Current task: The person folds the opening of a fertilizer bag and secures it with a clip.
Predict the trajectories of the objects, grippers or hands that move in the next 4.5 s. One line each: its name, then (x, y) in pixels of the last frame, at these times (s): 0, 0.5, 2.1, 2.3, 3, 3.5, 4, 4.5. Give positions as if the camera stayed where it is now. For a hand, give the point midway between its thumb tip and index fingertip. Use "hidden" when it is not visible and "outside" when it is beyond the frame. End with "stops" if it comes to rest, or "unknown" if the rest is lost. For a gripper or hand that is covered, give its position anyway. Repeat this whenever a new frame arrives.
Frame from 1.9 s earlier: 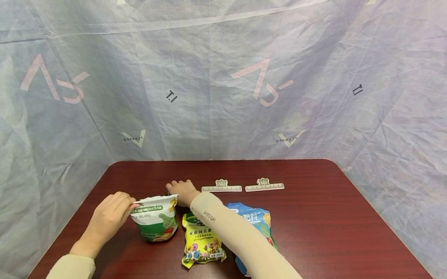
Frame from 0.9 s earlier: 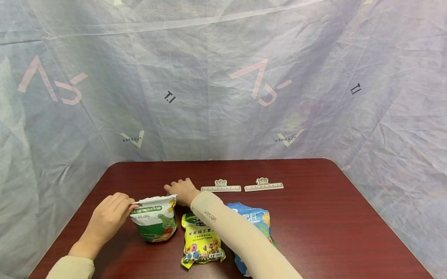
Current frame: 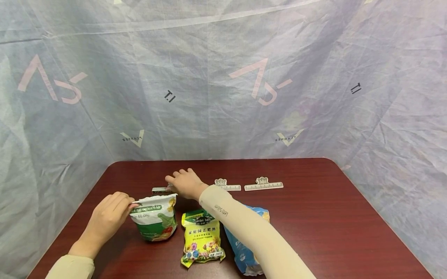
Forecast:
white clip with piano key pattern: (170, 188) (171, 185) (161, 184) (160, 184) (155, 194) (155, 193) (157, 195) (155, 200)
right hand: (168, 187) (170, 184) (162, 184) (161, 183) (155, 191) (157, 191) (158, 193) (156, 197)

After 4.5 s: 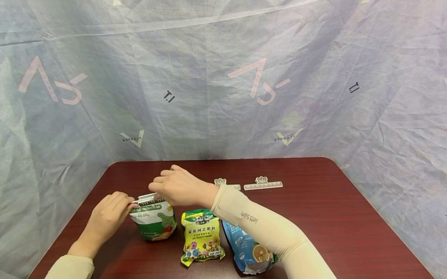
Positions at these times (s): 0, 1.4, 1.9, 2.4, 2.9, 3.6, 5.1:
white clip with piano key pattern: (155, 199) (146, 202) (142, 203) (138, 204) (136, 204) (137, 205) (143, 204)
left hand: (134, 203) (135, 204) (131, 204) (127, 204) stops
right hand: (156, 196) (149, 201) (142, 202) (138, 203) stops

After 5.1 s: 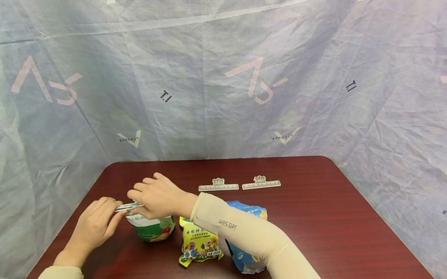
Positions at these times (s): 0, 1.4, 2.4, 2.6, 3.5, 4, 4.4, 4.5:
right hand: (133, 206) (148, 203) (159, 204) (161, 204) (166, 204) stops

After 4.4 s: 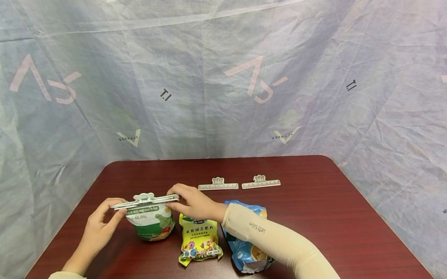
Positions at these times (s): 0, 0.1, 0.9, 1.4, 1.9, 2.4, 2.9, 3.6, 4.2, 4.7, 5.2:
green and white fertilizer bag: (151, 221) (151, 221) (151, 220) (150, 219) (150, 221) (147, 225) (146, 229) (144, 236) (143, 239) stops

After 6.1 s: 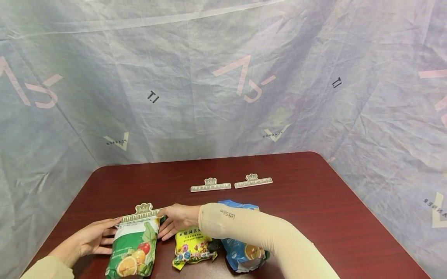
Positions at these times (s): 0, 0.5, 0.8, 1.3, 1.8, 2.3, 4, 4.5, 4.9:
white clip with piano key pattern: (143, 213) (144, 215) (144, 215) (142, 218) (155, 216) stops
left hand: (119, 221) (120, 223) (116, 222) (111, 223) (111, 224) (114, 223) (156, 203) (164, 207) (172, 209)
right hand: (156, 217) (157, 216) (157, 216) (156, 217) (156, 217) (158, 216) (187, 205) unknown

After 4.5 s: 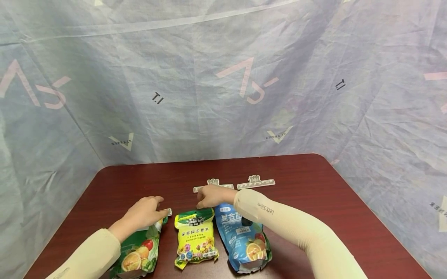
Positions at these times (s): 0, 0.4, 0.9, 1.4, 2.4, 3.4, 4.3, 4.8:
left hand: (166, 207) (174, 208) (183, 212) (186, 217) (181, 209) (182, 210) (182, 206) (182, 202)

